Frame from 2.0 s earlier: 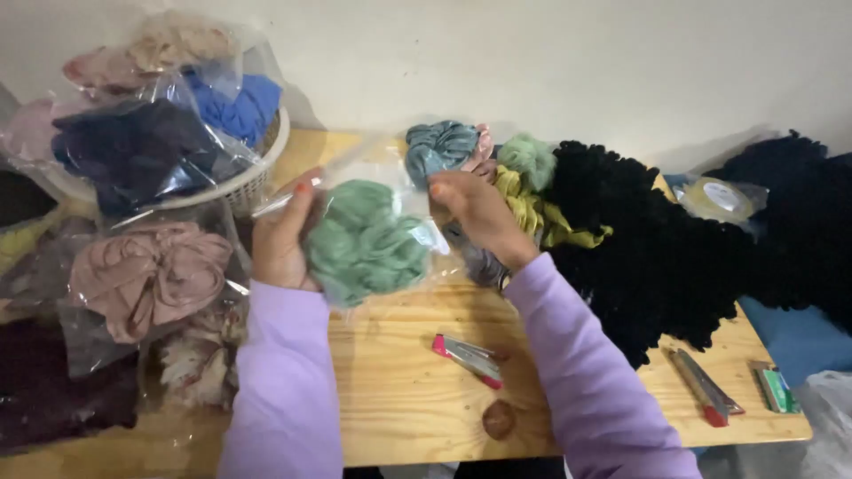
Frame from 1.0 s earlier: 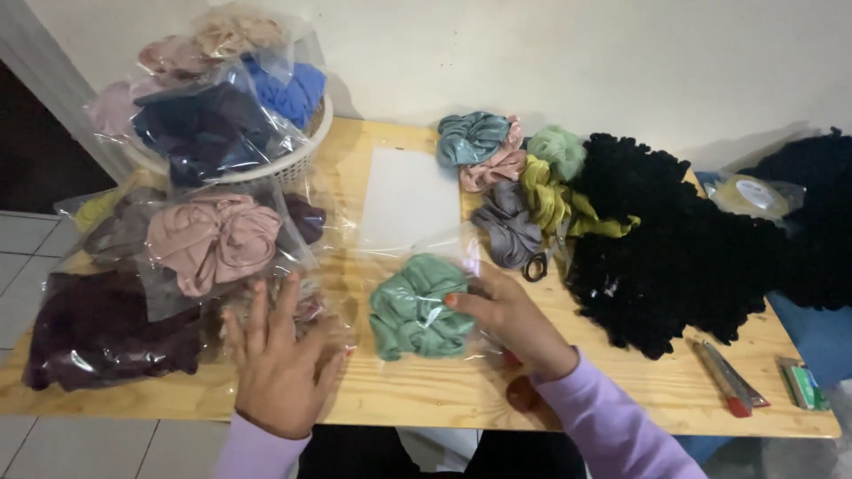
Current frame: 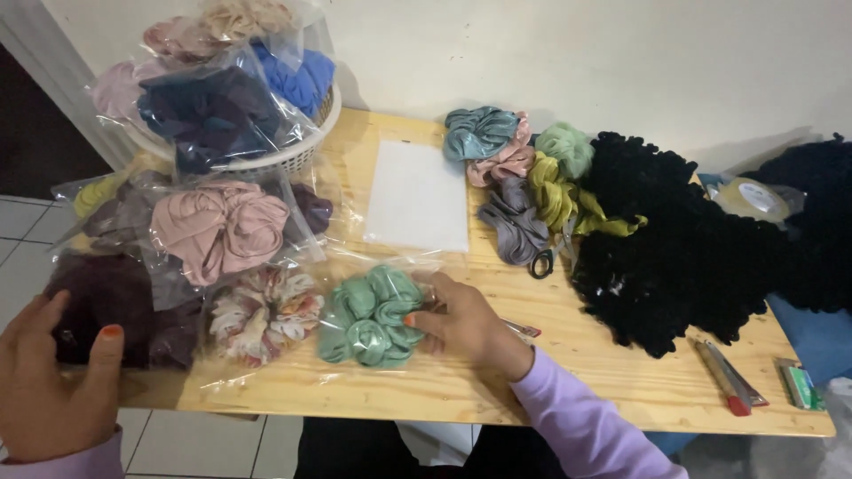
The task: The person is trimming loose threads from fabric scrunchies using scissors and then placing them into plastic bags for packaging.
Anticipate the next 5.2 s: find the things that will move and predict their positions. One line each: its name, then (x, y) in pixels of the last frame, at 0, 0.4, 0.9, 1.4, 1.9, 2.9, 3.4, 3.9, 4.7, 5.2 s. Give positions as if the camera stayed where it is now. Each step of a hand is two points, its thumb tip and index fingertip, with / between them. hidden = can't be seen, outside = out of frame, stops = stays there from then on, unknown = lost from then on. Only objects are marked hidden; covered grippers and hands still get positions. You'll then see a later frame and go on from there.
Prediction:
green scrunchie in clear plastic bag: (373, 317) (379, 321) (379, 321) (379, 319) (384, 335) (378, 324) (367, 324) (363, 313) stops
pink and silver stapler: (514, 329) (510, 326) (507, 323) (561, 309) (556, 312) (562, 311) (568, 308) (576, 306) (567, 312) (567, 312)
left hand: (114, 332)/(59, 297) (119, 339)/(59, 300) (188, 352)/(117, 313) (453, 377)/(439, 316) (452, 413)/(447, 333) (449, 378)/(429, 322) (482, 383)/(465, 319) (591, 262)/(588, 229) (506, 244)/(496, 222) (531, 298)/(533, 273)
right hand: (409, 320)/(409, 278) (435, 323)/(443, 288) (507, 342)/(507, 313) (557, 326)/(564, 304) (555, 328)/(563, 303) (559, 325)/(570, 299) (558, 323)/(570, 300) (567, 317)/(570, 303) (616, 250)/(617, 244) (617, 184)/(612, 177)

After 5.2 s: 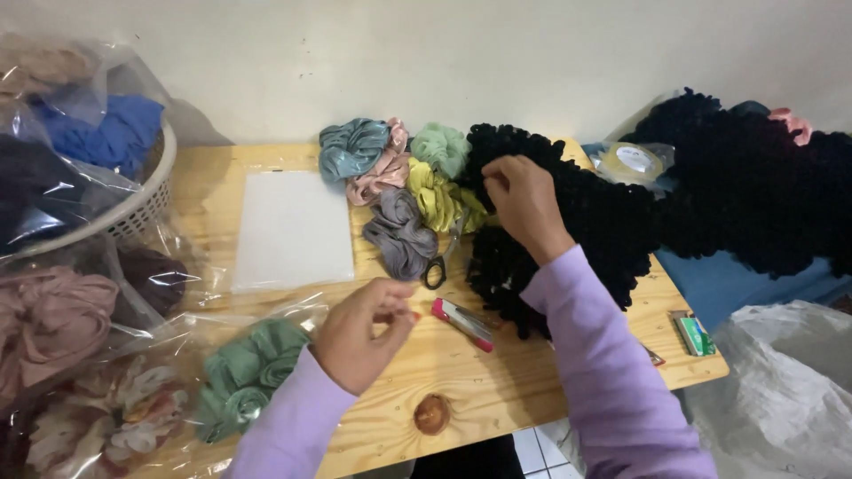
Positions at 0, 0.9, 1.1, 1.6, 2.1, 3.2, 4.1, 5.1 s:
pale mint chiffon scrunchie: (439, 149) (445, 154) (428, 188) (368, 248) (372, 252) (394, 281) stops
left hand: (414, 321)/(412, 294) (347, 234)/(344, 215) (373, 234)/(344, 200) (359, 229)/(354, 225) (337, 219)/(356, 217) (376, 250)/(382, 257) (344, 222)/(377, 247) (382, 242)/(387, 262)
right hand: (490, 180)/(484, 173) (471, 135)/(482, 136) (465, 164)/(453, 169) (363, 264)/(373, 215) (412, 228)/(406, 224) (416, 230)/(420, 247) (405, 240)/(409, 248) (406, 239)/(408, 229)

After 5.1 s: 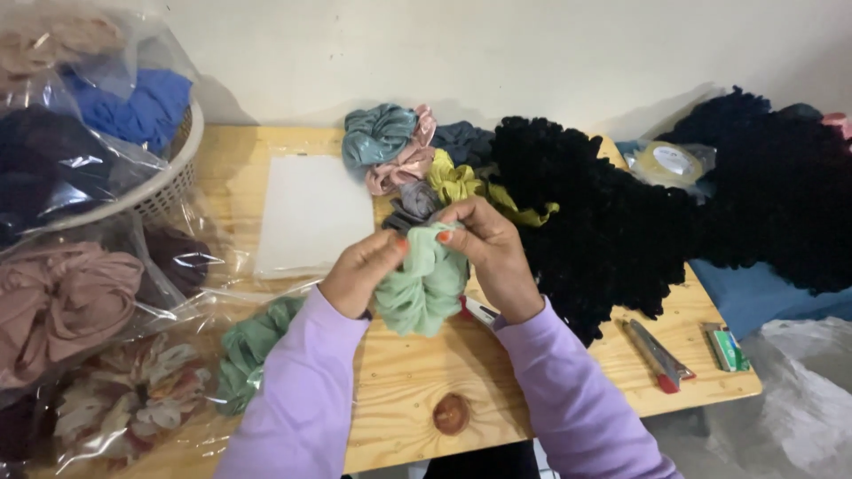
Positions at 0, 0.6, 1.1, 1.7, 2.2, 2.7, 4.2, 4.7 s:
pale mint chiffon scrunchie: (422, 277) (417, 235) (422, 230) (416, 252) (386, 230) (370, 222) (375, 219) (411, 252)
black-handled scissors: (456, 270) (456, 270) (456, 270) (456, 270) (465, 259) (466, 255) (467, 186) (475, 190)
left hand: (412, 233)/(415, 254) (416, 253)/(396, 257) (421, 258)/(414, 235) (421, 249)/(403, 258) (367, 231)/(357, 192) (355, 209)/(346, 214) (359, 224)/(340, 184) (380, 251)/(387, 239)
right hand: (438, 231)/(441, 221) (423, 249)/(434, 219) (442, 240)/(453, 217) (438, 233)/(436, 215) (447, 270)/(474, 257) (450, 276)/(487, 250) (448, 224)/(460, 169) (437, 213)/(466, 184)

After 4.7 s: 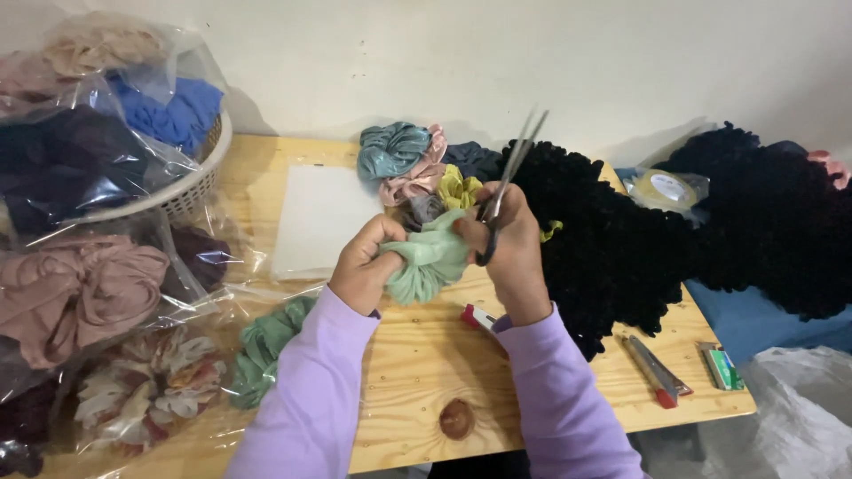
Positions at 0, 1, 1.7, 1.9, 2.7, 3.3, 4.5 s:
black-handled scissors: (501, 196) (496, 201) (487, 205) (468, 212) (501, 195) (481, 203) (477, 206)
left hand: (396, 257)/(403, 244) (403, 266)/(422, 218) (412, 256)/(413, 236) (396, 254)/(410, 249) (408, 252)/(413, 238) (396, 261)/(402, 218) (439, 269)/(409, 248)
right hand: (454, 221)/(481, 196) (440, 232)/(467, 205) (436, 236)/(465, 197) (423, 246)/(455, 197) (449, 227)/(474, 199) (436, 241)/(457, 207) (433, 243)/(454, 208)

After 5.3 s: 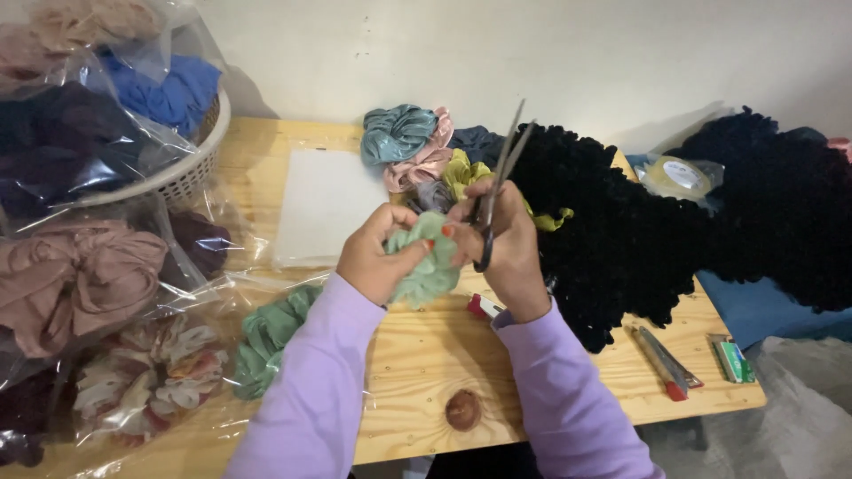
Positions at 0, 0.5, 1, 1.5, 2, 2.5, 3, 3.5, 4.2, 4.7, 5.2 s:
pale mint chiffon scrunchie: (423, 258) (428, 247) (423, 255) (421, 255) (425, 246) (423, 246) (419, 241) (425, 247) (424, 256) (429, 245) (423, 253)
black-handled scissors: (494, 192) (493, 192) (476, 201) (485, 193) (502, 189) (499, 189) (501, 185) (500, 188) (485, 195) (474, 212) (489, 195)
left hand: (428, 245)/(414, 224) (423, 251)/(423, 242) (426, 241)/(399, 242) (434, 248)/(420, 231) (407, 242)/(413, 242) (418, 236)/(400, 231) (399, 235)/(410, 226) (419, 238)/(399, 242) (440, 257)/(426, 224) (406, 251)/(411, 246) (430, 247)/(405, 239)

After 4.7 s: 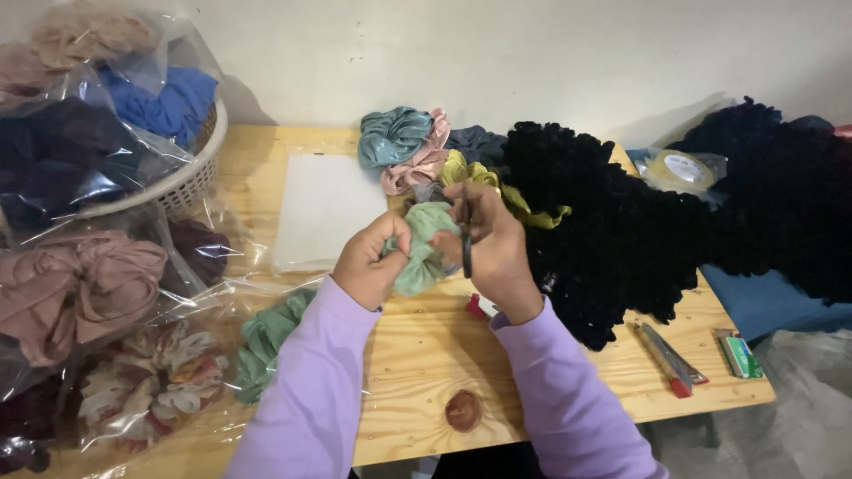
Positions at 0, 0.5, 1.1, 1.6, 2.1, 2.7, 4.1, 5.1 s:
pale mint chiffon scrunchie: (423, 247) (418, 255) (419, 253) (414, 253) (412, 252) (415, 253) (380, 223) (378, 218)
black-handled scissors: (467, 213) (481, 196) (486, 189) (482, 191) (485, 190) (471, 201) (439, 232) (423, 272)
left hand: (401, 254)/(405, 248) (425, 249)/(400, 242) (407, 243)/(408, 236) (413, 247)/(407, 223) (404, 244)/(409, 219) (437, 259)/(402, 246) (343, 202)/(336, 185) (380, 214)/(345, 194)
right hand: (434, 236)/(454, 193) (438, 235)/(453, 195) (439, 229)/(455, 193) (439, 228)/(453, 192) (436, 227)/(459, 185) (430, 239)/(444, 200) (416, 278)/(419, 221) (415, 331)/(429, 313)

